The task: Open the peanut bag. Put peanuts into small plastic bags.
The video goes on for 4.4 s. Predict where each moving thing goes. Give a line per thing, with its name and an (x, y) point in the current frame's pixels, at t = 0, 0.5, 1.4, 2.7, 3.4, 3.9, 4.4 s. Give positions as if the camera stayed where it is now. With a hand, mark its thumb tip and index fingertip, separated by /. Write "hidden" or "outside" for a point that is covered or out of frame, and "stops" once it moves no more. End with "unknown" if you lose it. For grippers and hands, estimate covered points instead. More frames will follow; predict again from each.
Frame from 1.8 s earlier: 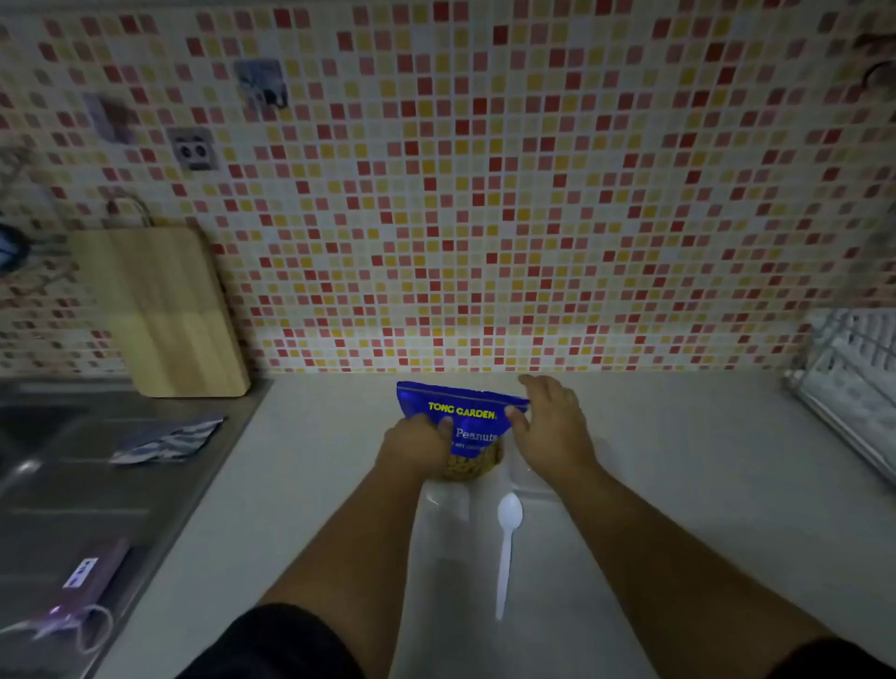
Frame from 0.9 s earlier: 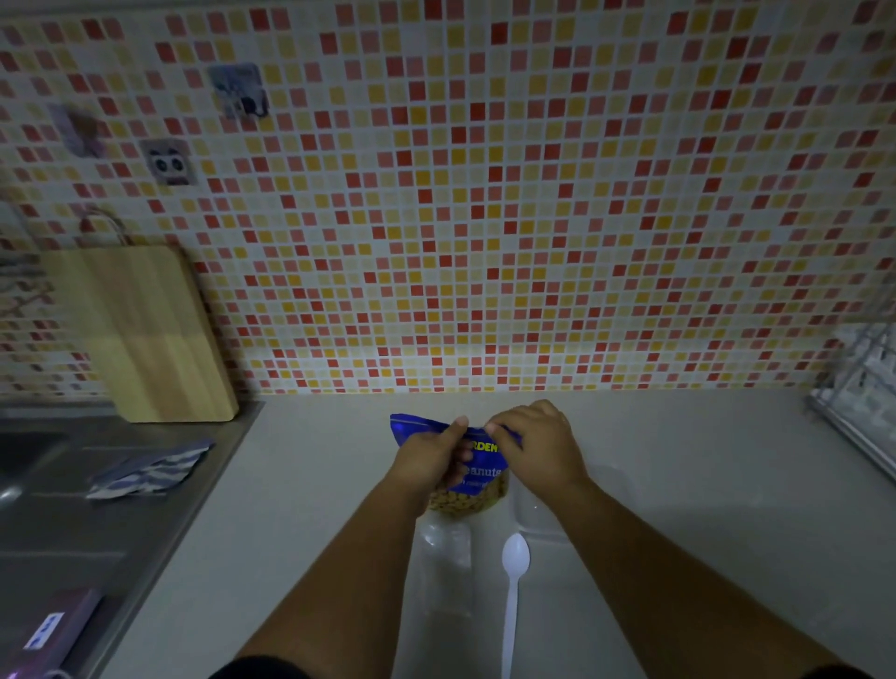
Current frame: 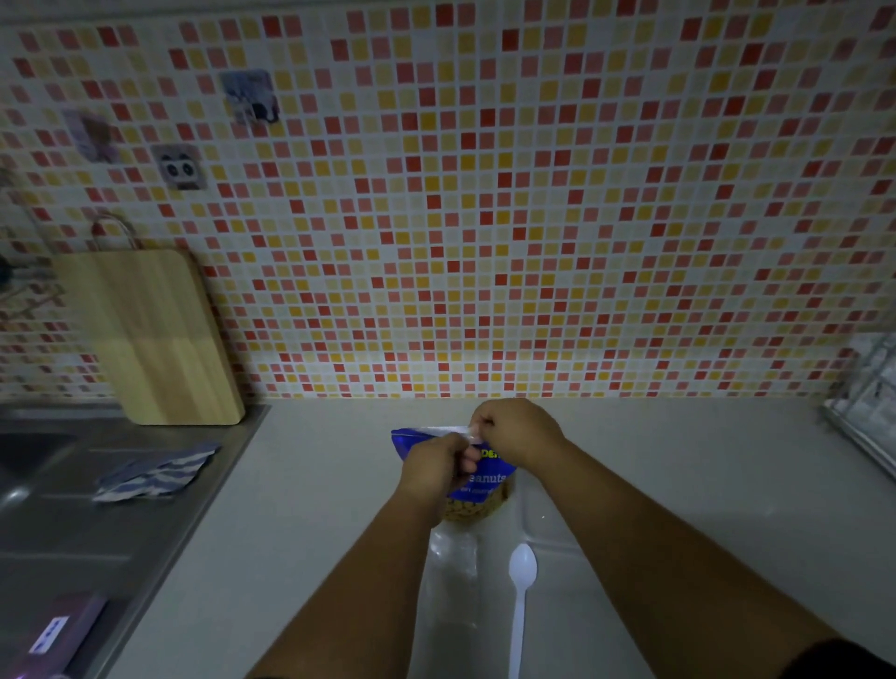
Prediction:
white plastic spoon: (519, 603) (519, 603) (519, 603) (525, 576) (478, 444) (480, 456) (498, 448)
left hand: (463, 449)/(477, 455) (468, 461)/(475, 481) (419, 416)/(446, 421) (420, 420)/(436, 415) (421, 423)/(440, 418) (418, 422)/(429, 418) (442, 540)/(430, 530)
right hand: (484, 423)/(470, 434) (494, 391)/(485, 394) (552, 408)/(547, 418) (525, 562)/(524, 570) (497, 443)/(504, 419) (490, 424)/(497, 424) (502, 548)/(506, 565)

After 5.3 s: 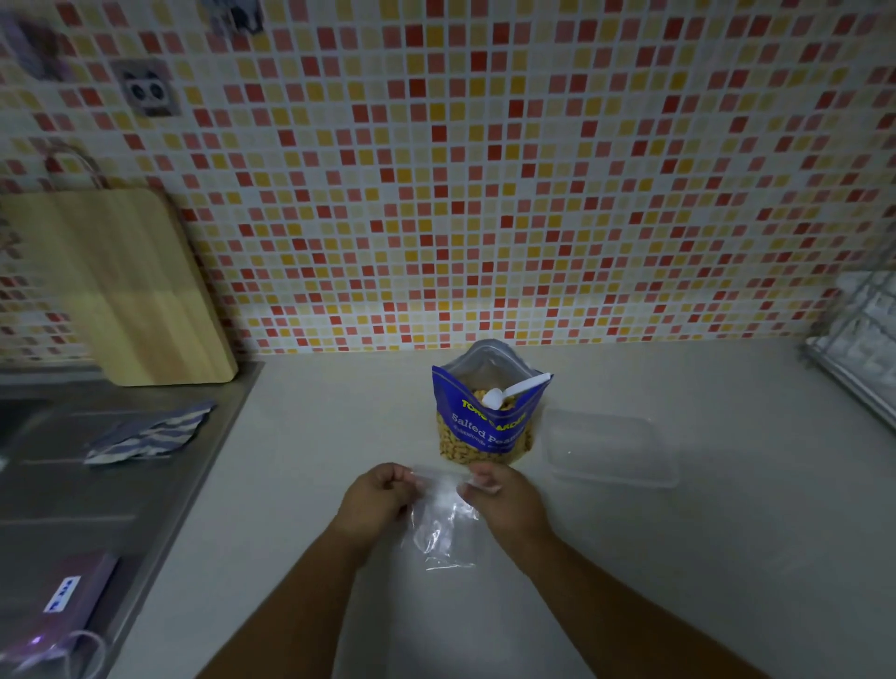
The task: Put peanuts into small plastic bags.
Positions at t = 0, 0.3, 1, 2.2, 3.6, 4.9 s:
white plastic spoon: (514, 389) (514, 389) (514, 389) (490, 393) (525, 371) (516, 360)
small clear plastic bag: (445, 519) (451, 520) (467, 493) (445, 380) (445, 365) (491, 361)
left hand: (419, 493)/(420, 491) (459, 494)/(461, 487) (501, 525)/(493, 449) (465, 400)/(460, 367) (465, 384)/(458, 345) (509, 385)/(505, 341)
right hand: (458, 489)/(464, 472) (468, 473)/(467, 473) (484, 474)/(490, 463) (514, 376)/(518, 344) (572, 373)/(570, 368) (553, 360)/(546, 356)

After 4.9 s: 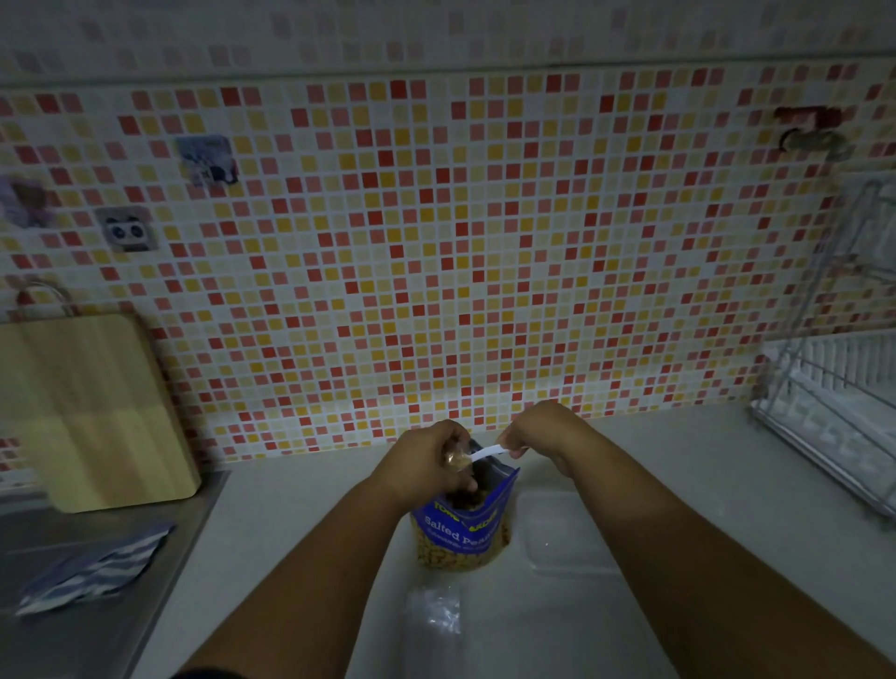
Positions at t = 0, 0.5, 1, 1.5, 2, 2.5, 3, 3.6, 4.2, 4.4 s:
white plastic spoon: (483, 454) (451, 405) (464, 494) (459, 488) (494, 457) (497, 440) (459, 435) (466, 499) (481, 491) (481, 491)
small clear plastic bag: (456, 461) (434, 455) (411, 456) (411, 460) (415, 450) (446, 452) (446, 452) (412, 462) (459, 586) (471, 621)
left hand: (477, 483)/(470, 437) (463, 429)/(446, 412) (434, 434)/(426, 419) (436, 440)/(430, 423) (444, 460)/(433, 423) (460, 477)/(451, 434) (469, 462)/(453, 431) (436, 429)/(426, 414) (452, 536)/(458, 528) (467, 578)/(472, 578)
right hand: (517, 453)/(511, 447) (487, 390)/(464, 386) (471, 482)/(477, 457) (486, 462)/(496, 472) (539, 456)/(542, 461) (545, 436)/(549, 439) (467, 410)/(458, 413) (473, 472)/(471, 457) (472, 558)/(474, 564) (477, 588)/(478, 595)

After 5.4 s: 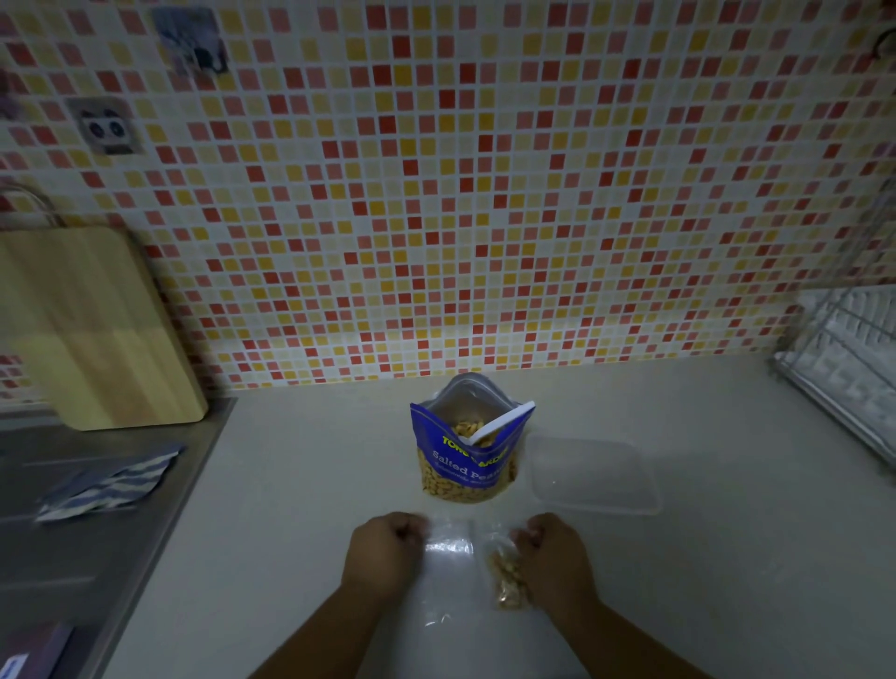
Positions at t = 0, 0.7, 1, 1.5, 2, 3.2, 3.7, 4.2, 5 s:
white plastic spoon: (500, 423) (500, 423) (500, 423) (500, 423) (500, 423) (500, 423) (480, 427) (468, 422) (492, 412)
small clear plastic bag: (507, 570) (505, 548) stops
small clear plastic bag: (448, 567) (465, 483) (474, 425) (455, 399) (445, 387) (451, 392) (435, 394) (431, 395) (419, 382)
left hand: (419, 527)/(430, 525) (459, 457)/(466, 457) (460, 407)/(441, 424) (491, 432)/(462, 342) (471, 404)/(469, 366) (478, 416)/(477, 373) (452, 412)/(455, 374) (449, 409)/(442, 373) (437, 394)/(426, 358)
right hand: (516, 534)/(526, 532) (478, 441)/(472, 439) (476, 401)/(469, 414) (473, 391)/(458, 399) (466, 375)/(462, 375) (470, 385)/(466, 386) (490, 397)/(495, 391) (481, 405)/(482, 388) (538, 409)/(543, 413)

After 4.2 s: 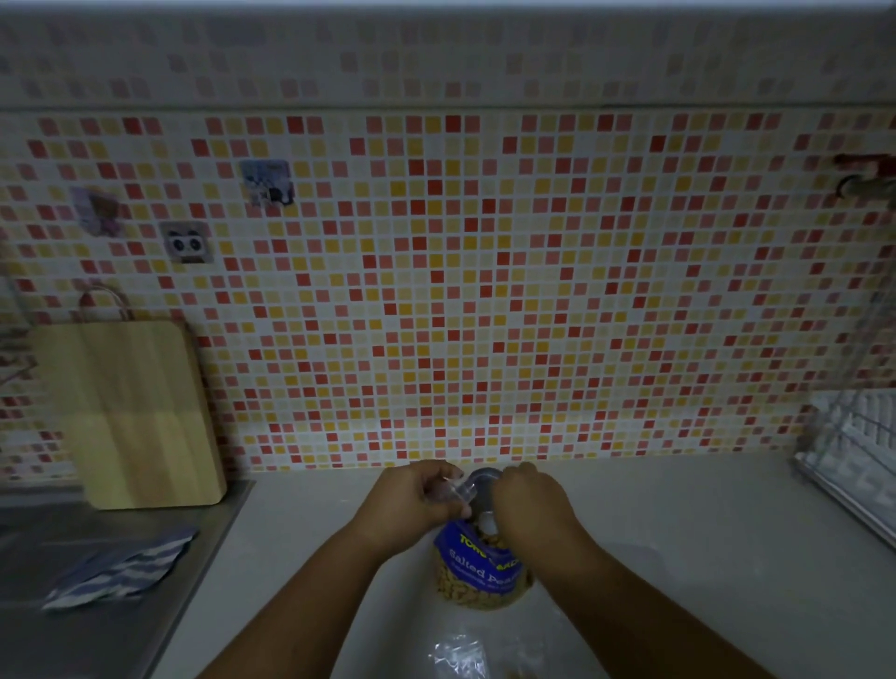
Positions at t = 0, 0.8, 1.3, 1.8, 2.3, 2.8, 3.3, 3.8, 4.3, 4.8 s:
white plastic spoon: (489, 524) (511, 513) (539, 485) (490, 465) (504, 534) (483, 535) (501, 510) (529, 474) (478, 468) (491, 529)
small clear plastic bag: (452, 493) (441, 479) (471, 493) (473, 482) (439, 481) (447, 509) (435, 490) (452, 491) (464, 491) (445, 493)
left hand: (468, 507)/(461, 468) (457, 490)/(446, 452) (474, 505)/(477, 460) (494, 477)/(483, 453) (452, 458)/(446, 438) (463, 489)/(455, 471) (450, 469)/(441, 459) (467, 510)/(459, 463) (492, 478)/(482, 457) (458, 464)/(448, 442)
right hand: (498, 502)/(499, 484) (555, 508)/(561, 512) (588, 484)/(587, 484) (512, 453)/(496, 450) (512, 502)/(516, 490) (501, 510)/(508, 501) (539, 498)/(541, 510) (574, 478)/(579, 481) (493, 465)/(491, 458) (515, 554)/(521, 532)

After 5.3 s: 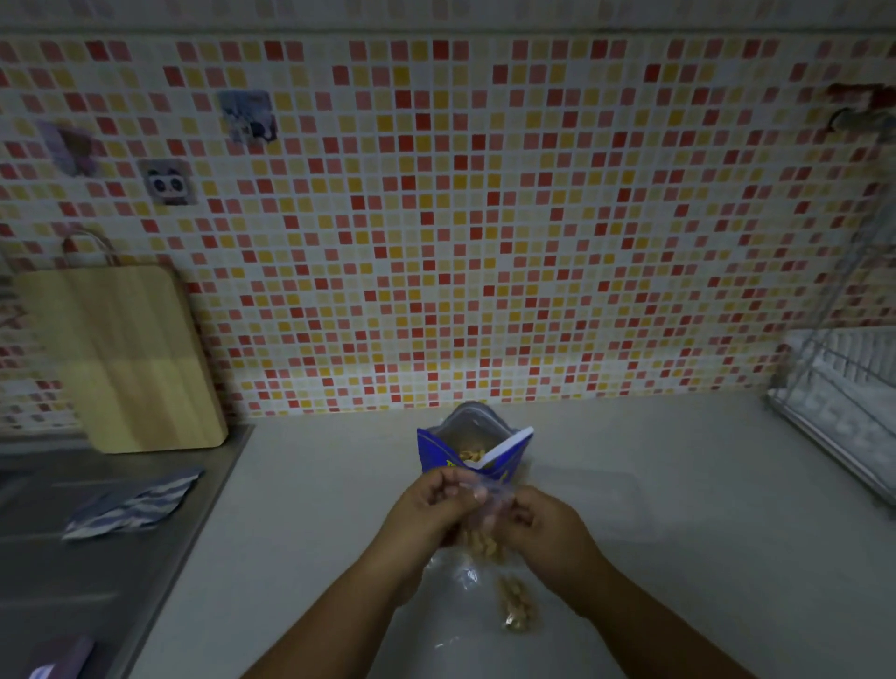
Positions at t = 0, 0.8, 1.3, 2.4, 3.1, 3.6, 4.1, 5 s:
small clear plastic bag: (483, 524) (493, 585) (490, 591) (524, 575) hidden hidden hidden hidden
small clear plastic bag: (455, 599) (455, 599) (450, 559) (479, 452) (470, 398) (471, 398) (465, 394) (437, 402)
left hand: (484, 497)/(484, 487) (449, 599)/(458, 557) (422, 576)/(423, 575) (466, 431)/(470, 435) (460, 414)/(456, 427) (505, 457)/(471, 370) (487, 430)/(478, 396) (462, 436)/(451, 414)
right hand: (481, 526)/(481, 512) (502, 564)/(496, 569) (500, 571)/(505, 551) (491, 438)/(487, 431) (490, 393)/(480, 396) (495, 405)/(485, 410) (495, 395)/(487, 399) (482, 439)/(484, 425)

